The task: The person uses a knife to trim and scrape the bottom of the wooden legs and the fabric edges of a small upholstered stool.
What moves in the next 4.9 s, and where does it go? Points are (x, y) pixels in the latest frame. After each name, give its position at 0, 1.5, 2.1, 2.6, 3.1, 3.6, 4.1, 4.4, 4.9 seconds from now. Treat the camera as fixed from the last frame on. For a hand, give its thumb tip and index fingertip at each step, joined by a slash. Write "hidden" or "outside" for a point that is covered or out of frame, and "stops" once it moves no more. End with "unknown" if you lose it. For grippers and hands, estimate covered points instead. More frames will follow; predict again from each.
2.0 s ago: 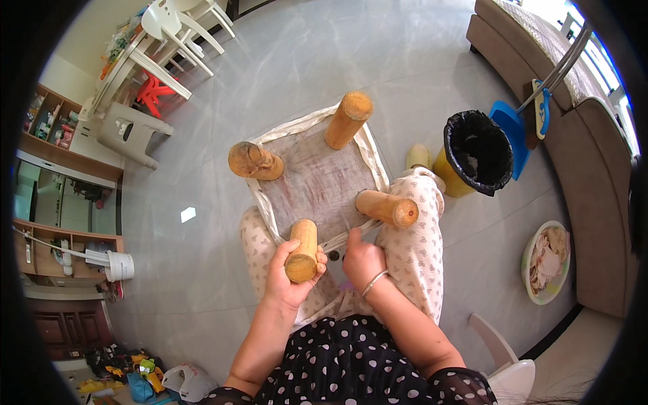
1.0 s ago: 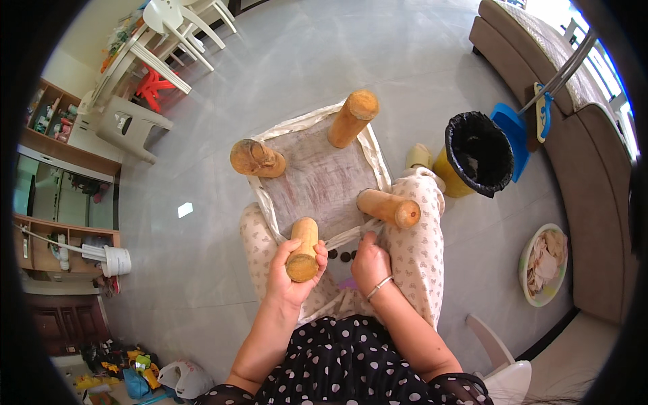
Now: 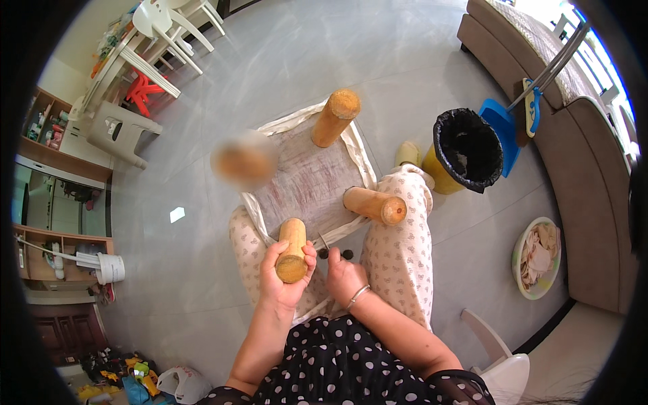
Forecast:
small knife with orange-red handle: (328, 249) (328, 240) (350, 238) (342, 234) (354, 229) (328, 237) (341, 224) (324, 228) (343, 210)
right hand: (336, 269)/(338, 259) (334, 259)/(338, 250) (347, 255)/(352, 248) (344, 259)/(348, 248) (345, 256)/(349, 243) (331, 255)/(335, 246) (343, 247)/(346, 233) (334, 249)/(338, 238) (339, 239)/(344, 226)

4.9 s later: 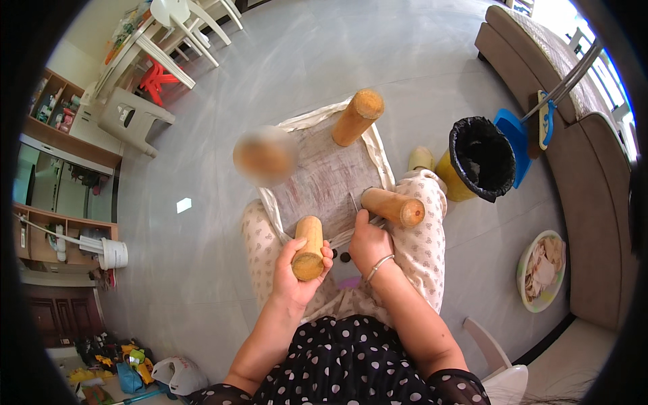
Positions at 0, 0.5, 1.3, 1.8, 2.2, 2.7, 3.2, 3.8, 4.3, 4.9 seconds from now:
small upholstered stool with wooden legs: (323, 175) (319, 168) (302, 152) (294, 184) (322, 173) (349, 170) (325, 178) (335, 177) (367, 178) (368, 176)
small knife with orange-red handle: (357, 211) (376, 237) (395, 240) (405, 201) (420, 221) (409, 231) (387, 217) (397, 226) (366, 230) (370, 219)
left hand: (299, 239)/(321, 240) (299, 251)/(317, 241) (273, 251)/(285, 225) (262, 276)/(314, 263) (290, 273)/(277, 216) (382, 236)/(397, 198) (359, 254)/(351, 213) (388, 241)/(385, 191) (392, 252)/(375, 192) (395, 254)/(376, 191)
right hand: (352, 240)/(358, 227) (369, 236)/(374, 229) (385, 209)/(384, 201) (370, 207)/(366, 164) (375, 245)/(377, 200) (405, 221)/(390, 200) (391, 249)/(393, 219) (402, 257)/(406, 244) (364, 254)/(371, 246) (364, 244)/(373, 236)

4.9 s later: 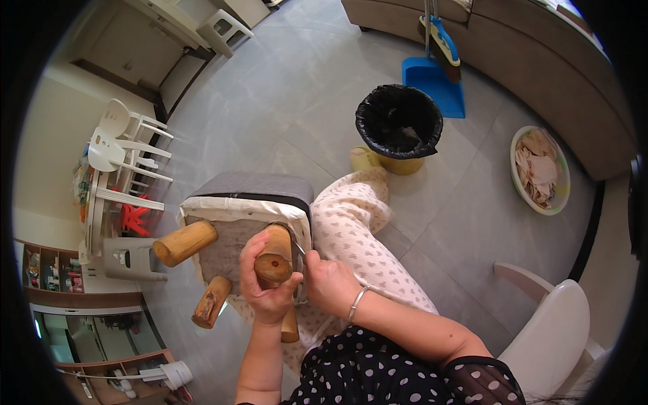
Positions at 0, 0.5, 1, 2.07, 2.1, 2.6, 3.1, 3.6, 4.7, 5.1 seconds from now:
small upholstered stool with wooden legs: (246, 237) (248, 231) (244, 243) (245, 250) (246, 251) (245, 253) (244, 247) (220, 262) (234, 251) (234, 251)
small knife with orange-red handle: (303, 252) (300, 254) (315, 252) (333, 237) (334, 237) (329, 252) (284, 278) (285, 288) (277, 248) (279, 245)
left hand: (305, 278)/(262, 241) (298, 269)/(255, 234) (314, 270)/(270, 236) (303, 306)/(302, 302) (303, 307)/(301, 303) (301, 306)/(298, 307) (309, 307)/(298, 284) (292, 304)/(291, 291) (273, 266)/(270, 265) (276, 263)/(274, 263)
right hand: (310, 274)/(314, 264) (298, 274)/(304, 265) (323, 269)/(325, 261) (341, 249)/(332, 238) (343, 249)/(333, 238) (342, 260)/(331, 250) (284, 287)/(283, 282) (266, 250)/(247, 228) (283, 229)/(281, 223) (283, 225)/(279, 225)

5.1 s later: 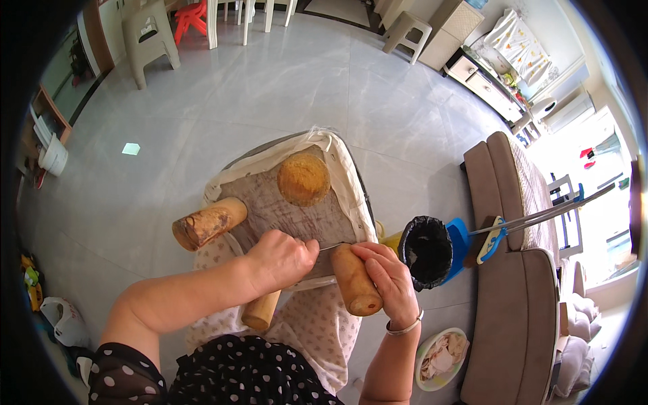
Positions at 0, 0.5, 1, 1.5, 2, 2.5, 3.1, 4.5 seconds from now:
small upholstered stool with wooden legs: (292, 211) (291, 211) (290, 211) (290, 212) (291, 212) (292, 212) (298, 214) (318, 216)
small knife with orange-red handle: (321, 249) (320, 252) (319, 247) (311, 254) (310, 251) (312, 247) (359, 254) (370, 273)
left hand: (298, 255)/(298, 254) (299, 258)/(299, 258) (299, 254)/(299, 252) (289, 262)/(290, 261) (293, 263)/(292, 265) (294, 255)/(293, 255) (336, 270)/(358, 235) (345, 311)/(368, 292)
right hand: (371, 260)/(358, 250) (374, 264)/(360, 250) (375, 266)/(358, 252) (376, 264)/(358, 251) (377, 266)/(360, 252) (376, 268)/(359, 253) (359, 265)/(355, 266) (377, 291)/(377, 272)

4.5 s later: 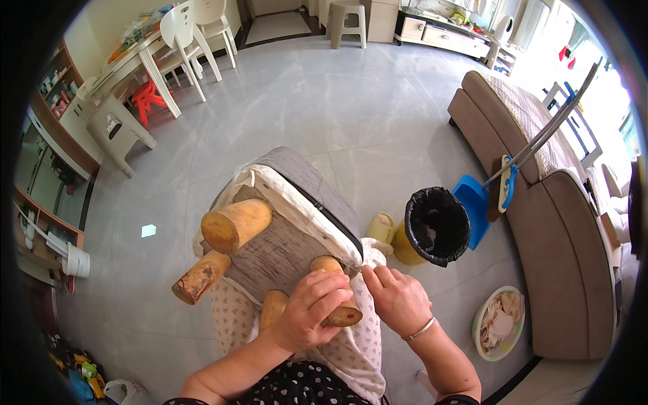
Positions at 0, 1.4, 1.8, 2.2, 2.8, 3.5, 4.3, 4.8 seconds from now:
small upholstered stool with wooden legs: (280, 238) (281, 235) (277, 235) (277, 237) (276, 236) (271, 240) (265, 243) (265, 243)
left hand: (343, 317)/(350, 295) (344, 313)/(349, 290) (340, 311)/(349, 286) (343, 315)/(351, 289) (353, 323)/(349, 293) (357, 323)/(350, 288) (360, 326)/(353, 290) (359, 329)/(352, 294)
right hand: (376, 288)/(368, 270) (376, 284)/(364, 257) (366, 284)/(358, 255) (381, 283)/(363, 257) (370, 284)/(357, 258) (372, 278)/(359, 252) (365, 273)/(352, 247) (384, 271)/(353, 249)

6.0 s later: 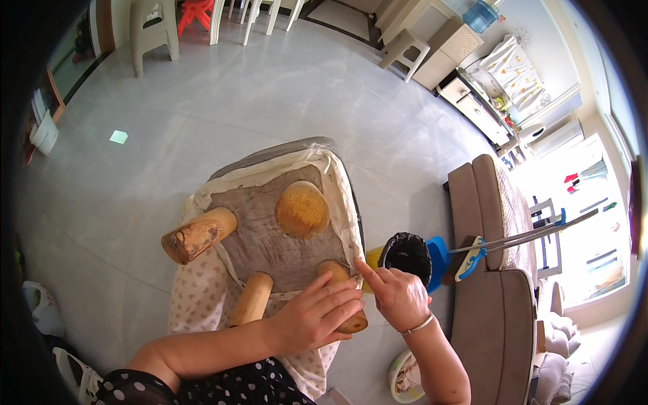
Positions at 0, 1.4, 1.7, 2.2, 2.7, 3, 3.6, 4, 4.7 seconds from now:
small upholstered stool with wooden legs: (280, 221) (282, 225) (282, 226) (282, 226) (281, 225) (294, 224) (302, 228) (324, 231) (337, 243)
small knife with orange-red handle: (369, 277) (372, 270) (369, 270) (367, 268) (362, 275) (362, 289) (383, 278) (365, 271) (338, 293)
left hand: (348, 337)/(360, 304) (347, 324)/(362, 307) (349, 320)/(364, 306) (348, 321)/(363, 306) (350, 319)/(361, 305) (321, 342)/(326, 320) (327, 327)/(356, 311) (333, 326)/(336, 316) (345, 323)/(356, 316)
right hand: (378, 288)/(361, 261) (380, 275)/(365, 260) (370, 273)/(362, 258) (374, 275)/(362, 260) (368, 288)/(359, 257) (363, 294)/(368, 270) (377, 296)/(385, 277) (363, 293)/(370, 279) (327, 318)/(347, 295)

